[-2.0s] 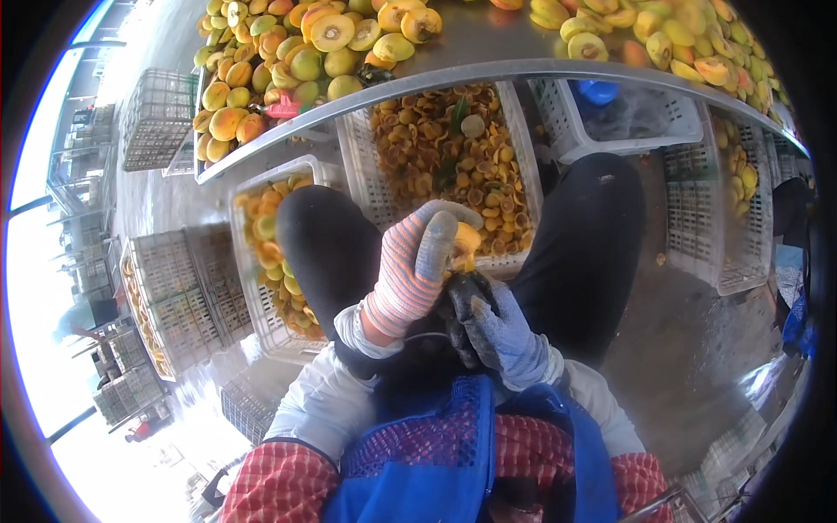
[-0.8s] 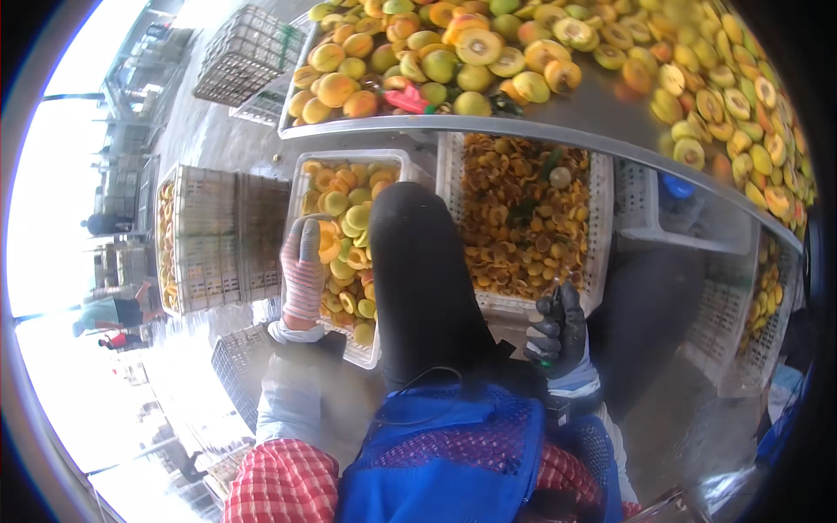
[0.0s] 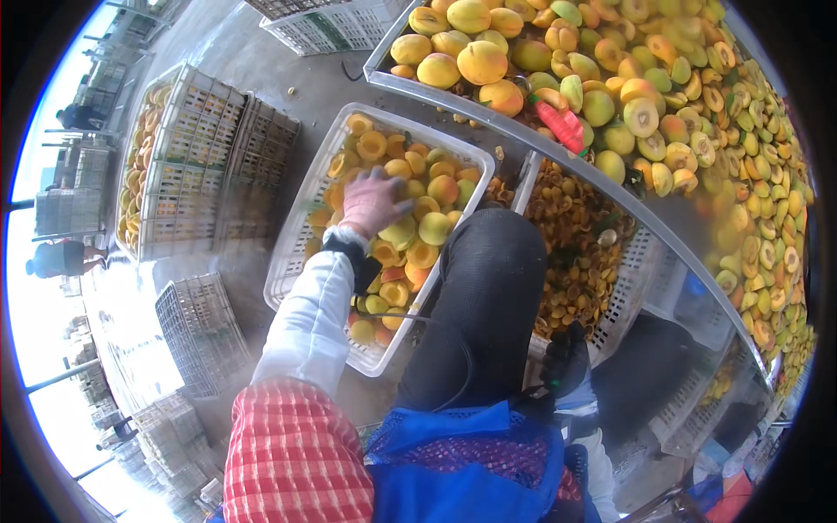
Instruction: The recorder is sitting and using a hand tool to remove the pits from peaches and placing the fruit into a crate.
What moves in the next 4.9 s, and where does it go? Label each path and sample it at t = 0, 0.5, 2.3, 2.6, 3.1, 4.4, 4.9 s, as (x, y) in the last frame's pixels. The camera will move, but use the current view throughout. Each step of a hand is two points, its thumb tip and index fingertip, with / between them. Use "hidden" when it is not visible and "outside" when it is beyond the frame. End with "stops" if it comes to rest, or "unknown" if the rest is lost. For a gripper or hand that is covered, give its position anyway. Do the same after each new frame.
metal pitting tool with dark handle: (570, 343) (576, 353) (566, 326) (592, 324) hidden (575, 287) (612, 324)
yellow peach half: hidden hidden (647, 126) (627, 299) hidden (535, 233) (592, 275)
left hand: (410, 212)/(399, 186) (362, 315)/(351, 298) (650, 152)/(648, 113) (652, 284)/(629, 288) (512, 291)/(507, 288) (531, 213)/(542, 206) (608, 247)/(596, 263)
right hand: (578, 324)/(567, 343) (592, 336)/(569, 347) (576, 321)/(563, 316) (588, 321)/(579, 318) (549, 323)/(550, 324) (563, 275)/(561, 277) (623, 311)/(610, 314)

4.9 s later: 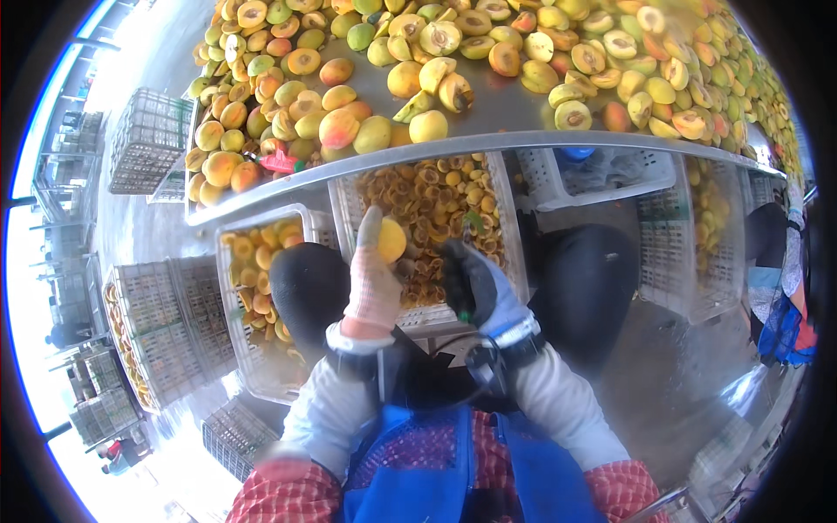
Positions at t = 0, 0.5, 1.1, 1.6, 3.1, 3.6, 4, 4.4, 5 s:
metal pitting tool with dark handle: (455, 264) (469, 274) (544, 267) (459, 290) (450, 326) (448, 328) (455, 322) stops
yellow peach half: (388, 241) (443, 272) (493, 269) (411, 294) (439, 299) stops
peach pit with orange flesh: hidden hidden hidden (410, 294) (441, 304) (440, 308) hidden hidden hidden
left hand: (373, 211)/(393, 226) (434, 261)/(441, 244) (517, 259)/(489, 230) (382, 277)/(409, 269) (418, 282)/(432, 279) (419, 285)/(431, 281) (445, 288)/(447, 280) stops
right hand: (457, 245)/(446, 257) (439, 307)/(449, 258) (522, 316)/(503, 249) (449, 316)/(445, 301) (441, 340)/(453, 314) (439, 343)/(449, 312) (464, 339)/(443, 329) (460, 338)/(443, 348) (456, 327)/(443, 351)

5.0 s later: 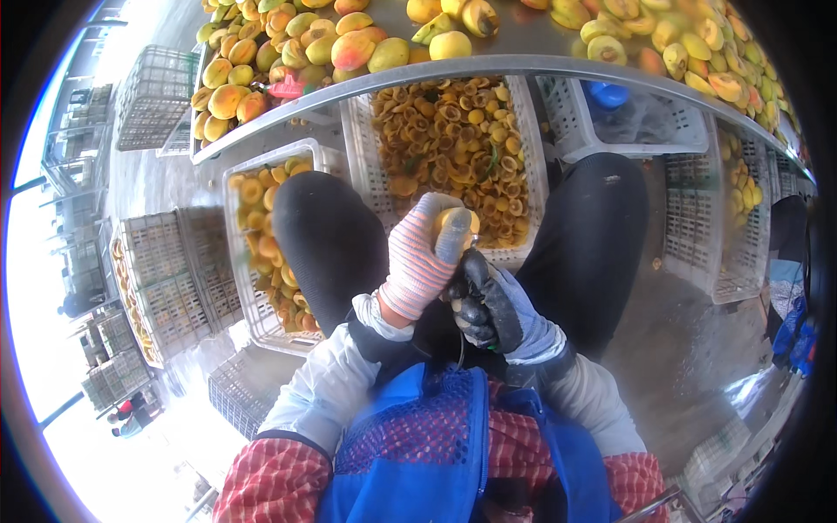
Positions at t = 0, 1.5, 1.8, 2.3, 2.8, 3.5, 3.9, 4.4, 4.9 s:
metal pitting tool with dark handle: (471, 256) (479, 256) (477, 260) (490, 205) (423, 219) (442, 237) (439, 253) hidden hidden
yellow peach half: (456, 228) (273, 255) hidden hidden hidden hidden hidden hidden hidden
red-blushed orange peach half: (352, 51) (352, 51) (352, 51) (352, 51) (412, 184) (437, 210) (428, 224) (444, 217) (406, 225)
peach pit with orange flesh: hidden (472, 230) (468, 226) (482, 186) hidden hidden hidden hidden hidden
left hand: (466, 213)/(462, 211) (240, 250)/(261, 230) (248, 216)/(242, 215) (399, 47)/(374, 27) (392, 163)/(404, 155) (429, 180)/(448, 181) (421, 202)/(442, 202) (443, 207)/(447, 212) (402, 218)/(399, 215)
right hand: (473, 262)/(457, 290) (494, 245)/(474, 286) (491, 237)/(470, 284) (491, 209)/(462, 242) (424, 241)/(420, 208) (445, 250)/(434, 237) (446, 246)/(428, 293) (478, 249)/(472, 279) (453, 231)/(438, 264)

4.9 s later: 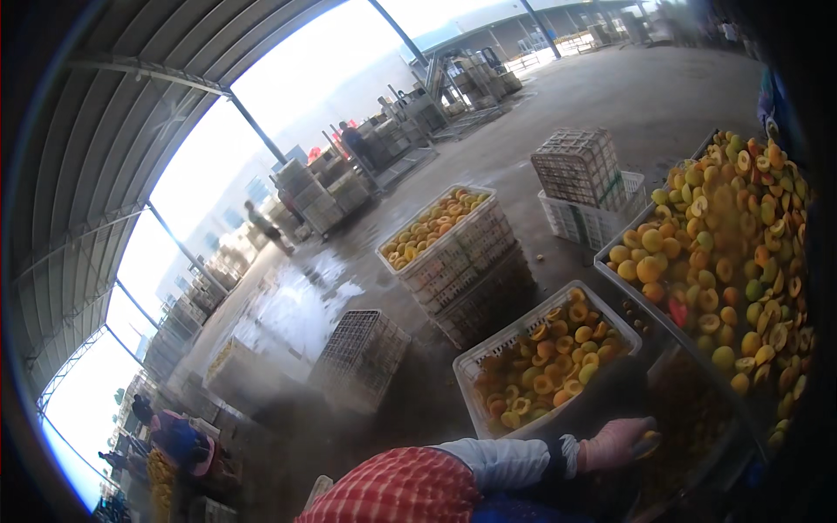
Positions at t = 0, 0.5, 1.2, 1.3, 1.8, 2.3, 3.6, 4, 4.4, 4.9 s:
metal pitting tool with dark handle: hidden hidden (670, 470) (675, 473) (655, 459) (688, 482) (652, 488) (653, 488) (637, 492) (632, 499)
red-blushed orange peach half: (646, 442) (659, 462) (657, 448) (659, 444) (664, 448) (657, 446) (649, 462) (515, 382) hidden hidden
left hand: (654, 437)/(651, 434) (667, 447)/(665, 459) (669, 413)/(668, 440) (670, 414)/(671, 439) (661, 437)/(676, 439) (662, 434)/(674, 436) (660, 428)/(661, 455) (527, 359)/(521, 360) (586, 366)/(587, 348) (516, 397)/(511, 387)
right hand: (641, 469)/(620, 474) (651, 480)/(630, 488) (665, 484)/(650, 477) (662, 478)/(660, 470) (641, 460)/(656, 455) (659, 495)/(668, 474) (646, 499)/(621, 506) (656, 489)/(641, 491) (648, 483)/(631, 488) (646, 487)/(631, 493)

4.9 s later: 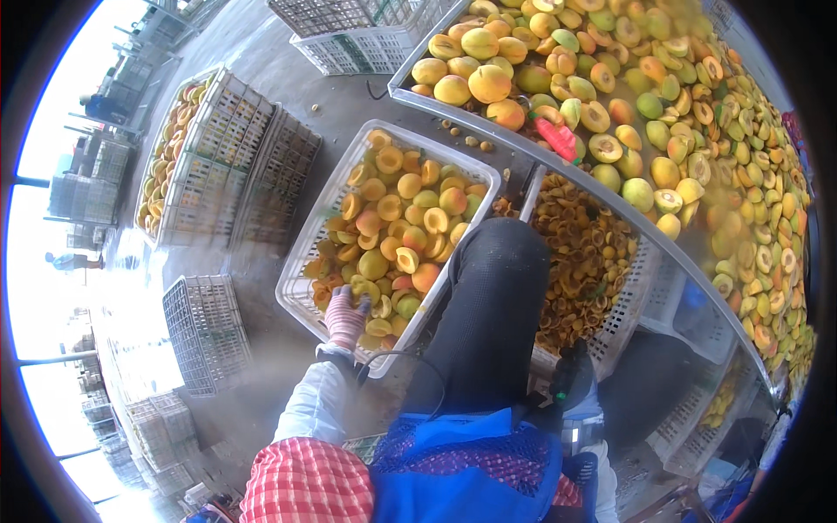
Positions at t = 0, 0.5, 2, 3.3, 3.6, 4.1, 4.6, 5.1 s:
metal pitting tool with dark handle: (575, 360) hidden hidden (548, 335) (575, 338) (630, 337) (643, 351) (603, 379)
yellow-green peach half: hidden hidden hidden (673, 170) (706, 178) (585, 301) (623, 353) (632, 367)
peach pit with pale flesh: hidden hidden hidden hidden hidden hidden (623, 353) (630, 373)
left hand: (368, 299)/(355, 289) (443, 249)/(431, 224) (640, 142)/(626, 111) (679, 193)/(677, 167) (710, 192)/(714, 166) (601, 291)/(590, 282) (631, 334)/(629, 335) (640, 355)/(635, 347)
right hand: (583, 341)/(571, 354) (583, 343)/(571, 356) (565, 319)/(559, 315) (551, 334)/(545, 326) (573, 338)/(567, 334) (620, 353)/(612, 342) (628, 369)/(626, 361) (592, 393)/(605, 372)

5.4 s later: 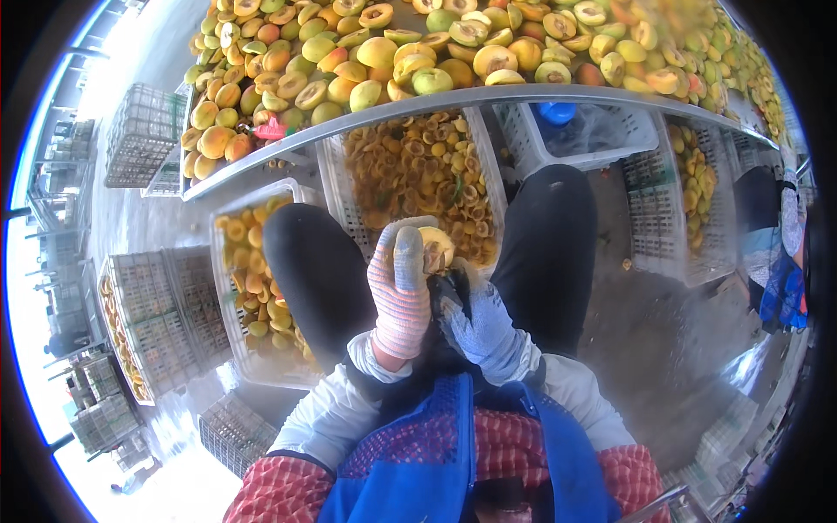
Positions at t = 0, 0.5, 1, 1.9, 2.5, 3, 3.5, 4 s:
metal pitting tool with dark handle: (439, 278) (443, 280) (440, 277) (438, 302) (464, 263) (451, 244) (421, 232) (432, 257)
yellow-green peach half: (432, 250) (433, 252) (432, 252) (462, 283) hidden hidden hidden hidden
pale yellow-green peach half: (365, 95) (365, 95) (365, 95) (365, 95) (365, 95) (369, 90) (415, 206) (432, 226)
peach pit with pale flesh: (432, 255) hidden hidden (335, 229) hidden hidden hidden hidden
left hand: (408, 229)/(427, 225) (433, 237)/(444, 239) (435, 234)/(444, 239) (437, 260)/(459, 270) (228, 263)/(231, 262) (385, 96)/(359, 86) (396, 177)/(422, 195) (425, 204)/(435, 215)
right hand: (432, 300)/(444, 262) (456, 292)/(435, 304) (443, 291)/(435, 307) (461, 291)/(446, 343) (471, 250)/(454, 276) (463, 238)/(444, 261) (427, 255)/(425, 237) (430, 279)/(431, 264)

